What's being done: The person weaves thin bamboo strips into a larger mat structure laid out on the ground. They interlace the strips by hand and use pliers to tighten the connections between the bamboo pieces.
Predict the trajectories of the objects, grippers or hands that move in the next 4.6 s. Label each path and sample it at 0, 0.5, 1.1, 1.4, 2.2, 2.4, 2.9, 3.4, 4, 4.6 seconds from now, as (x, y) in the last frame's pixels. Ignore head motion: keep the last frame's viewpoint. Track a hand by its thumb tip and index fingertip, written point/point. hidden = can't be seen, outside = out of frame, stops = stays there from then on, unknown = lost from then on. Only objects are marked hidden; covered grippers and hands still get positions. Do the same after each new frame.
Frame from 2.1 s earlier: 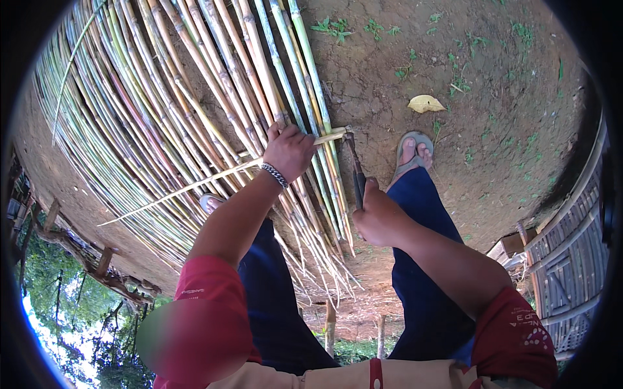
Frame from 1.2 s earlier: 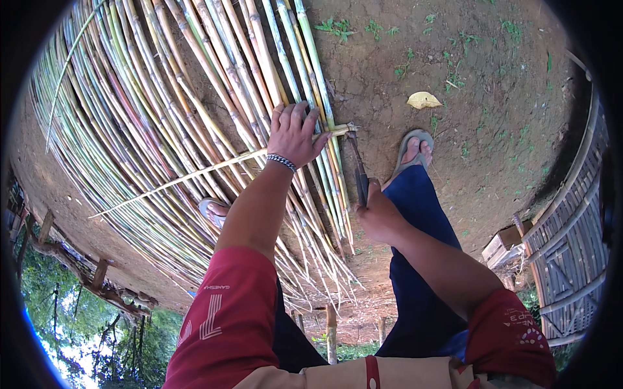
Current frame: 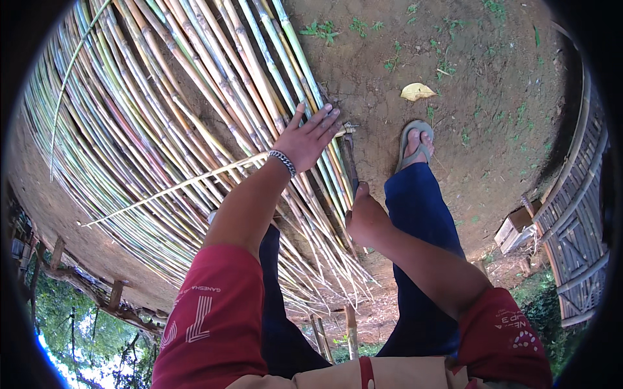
metal pliers with dark handles: (351, 172) (349, 173) (356, 177) (354, 179) (371, 166) (356, 177) (350, 177) (347, 177) (343, 177) (363, 176)
right hand: (352, 215)/(365, 189) (346, 212)/(361, 190) (350, 197)/(354, 192) (341, 197)/(341, 198) (375, 194)/(379, 183) (344, 197)/(347, 192) (336, 203)/(342, 193) (332, 201)/(338, 194) (329, 194)/(324, 194) (355, 205)/(373, 182)

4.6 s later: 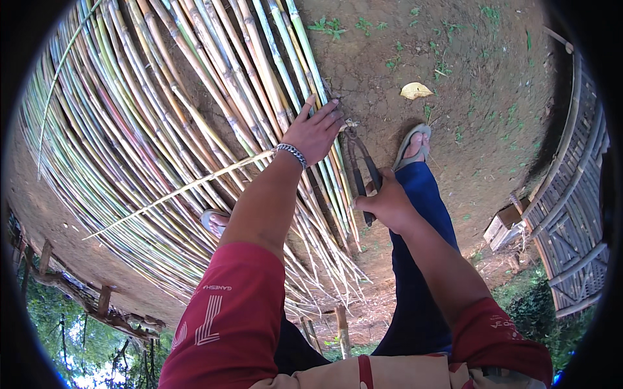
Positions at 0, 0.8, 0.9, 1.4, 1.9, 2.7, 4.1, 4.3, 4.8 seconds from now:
metal pliers with dark handles: (364, 171) (378, 148) (379, 152) (372, 168) (360, 173) (363, 171) (364, 172) (348, 194) (399, 160)
right hand: (357, 200)/(373, 178) (400, 173)/(403, 168) (393, 178)/(397, 176) (365, 187)/(370, 193) (355, 185)/(349, 190) (358, 179)/(353, 190) (366, 177)/(358, 188) (341, 216)/(342, 218) (397, 191)/(403, 185)

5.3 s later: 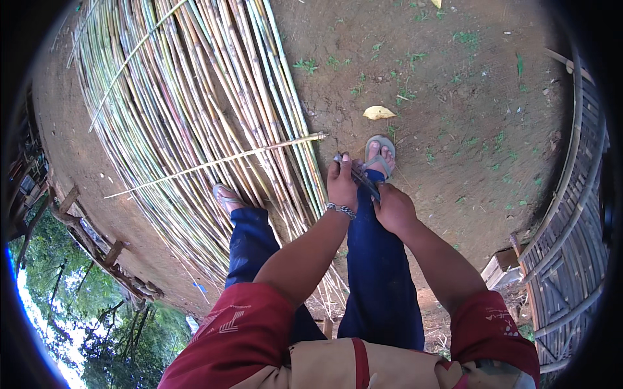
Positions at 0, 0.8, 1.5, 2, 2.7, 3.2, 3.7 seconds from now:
metal pliers with dark handles: (359, 177) (394, 218) (352, 329) (371, 258) (354, 133) (348, 135) (343, 137)
left hand: (344, 157)/(350, 156) (403, 200)/(400, 181) (331, 311)/(342, 302) (357, 267)/(361, 243) (527, 206)/(511, 171) (305, 204)/(293, 199) (308, 165)/(287, 170)
right hand: (375, 200)/(380, 189) (427, 212)/(417, 216) (369, 309)/(374, 299) (418, 274)/(412, 242) (373, 107)/(366, 101) (350, 117)/(346, 115) (275, 113)/(273, 112)

